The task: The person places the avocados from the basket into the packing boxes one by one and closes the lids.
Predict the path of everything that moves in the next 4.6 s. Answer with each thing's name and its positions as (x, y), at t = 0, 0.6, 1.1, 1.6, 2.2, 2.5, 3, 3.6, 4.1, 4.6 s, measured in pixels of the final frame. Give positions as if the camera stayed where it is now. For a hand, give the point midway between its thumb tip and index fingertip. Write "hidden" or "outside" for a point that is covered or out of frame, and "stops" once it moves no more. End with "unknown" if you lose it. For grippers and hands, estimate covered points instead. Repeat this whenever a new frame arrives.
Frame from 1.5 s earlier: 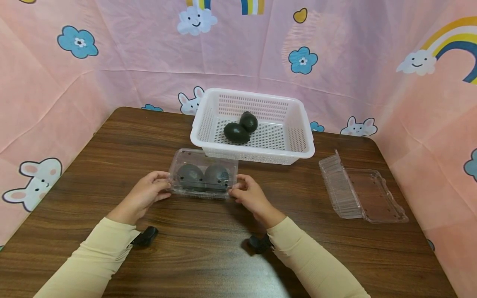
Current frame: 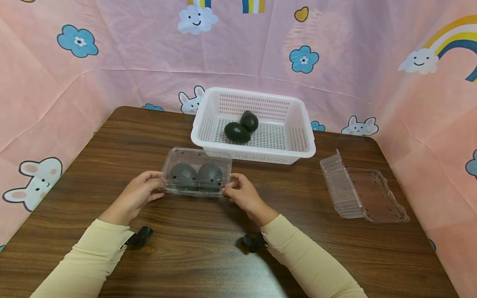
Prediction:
left hand: (157, 178) (155, 176) (148, 169) (147, 160) (167, 155) (183, 156) (211, 159) (239, 164) (258, 171) (270, 176)
right hand: (218, 182) (221, 182) (225, 181) (235, 177) (251, 168) (263, 162) (286, 149) (322, 141) (343, 142) (355, 147)

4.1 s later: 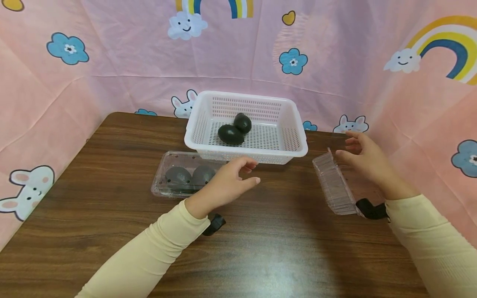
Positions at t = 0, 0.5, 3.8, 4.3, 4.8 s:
empty clear clamshell box: (352, 189) (352, 189) hidden hidden (341, 196)
left hand: (251, 171) (263, 176) (292, 181) stops
right hand: (333, 141) (345, 145) unknown

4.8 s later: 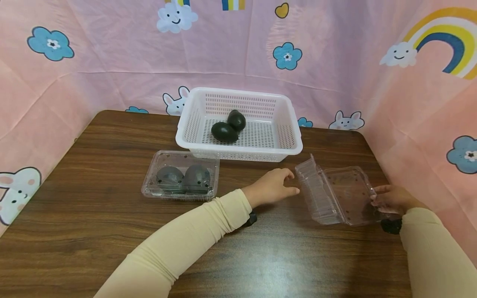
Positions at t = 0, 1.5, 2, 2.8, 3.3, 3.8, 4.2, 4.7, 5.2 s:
empty clear clamshell box: (336, 194) (326, 194) (321, 194) (311, 193) (305, 192) (300, 190) stops
left hand: (288, 184) (283, 188) (274, 189) (260, 189) (253, 189) (247, 186) (244, 186) stops
right hand: (364, 198) (353, 195) (348, 197) (341, 193) (339, 192) (337, 190) (337, 188) (338, 185) (342, 180)

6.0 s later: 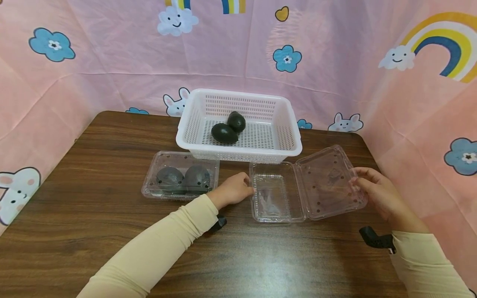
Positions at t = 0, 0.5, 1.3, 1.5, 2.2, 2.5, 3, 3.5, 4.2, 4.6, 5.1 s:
left hand: (245, 186) (243, 182) (236, 165) (231, 154) (215, 125) (211, 114) (210, 110) (211, 109) (213, 108) (216, 108) (217, 106)

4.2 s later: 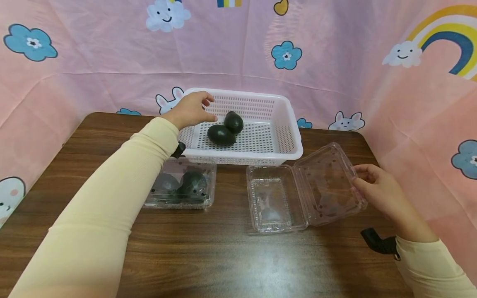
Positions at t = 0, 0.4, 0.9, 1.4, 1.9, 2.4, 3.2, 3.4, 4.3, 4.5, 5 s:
left hand: (208, 110) (211, 110) (213, 107) (213, 104) (214, 103) (216, 110) (216, 117) (216, 120) (215, 129) stops

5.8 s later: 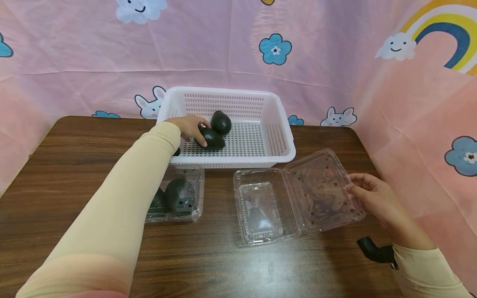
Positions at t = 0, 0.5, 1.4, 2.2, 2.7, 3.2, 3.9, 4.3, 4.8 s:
dark green avocado: (211, 139) (211, 140) (211, 137) (213, 120) (211, 110) (213, 110) (215, 115) (218, 120) (224, 132)
left hand: (201, 136) (202, 136) (203, 134) (201, 117) (200, 109) (202, 109) (203, 114) (206, 119) (213, 132)

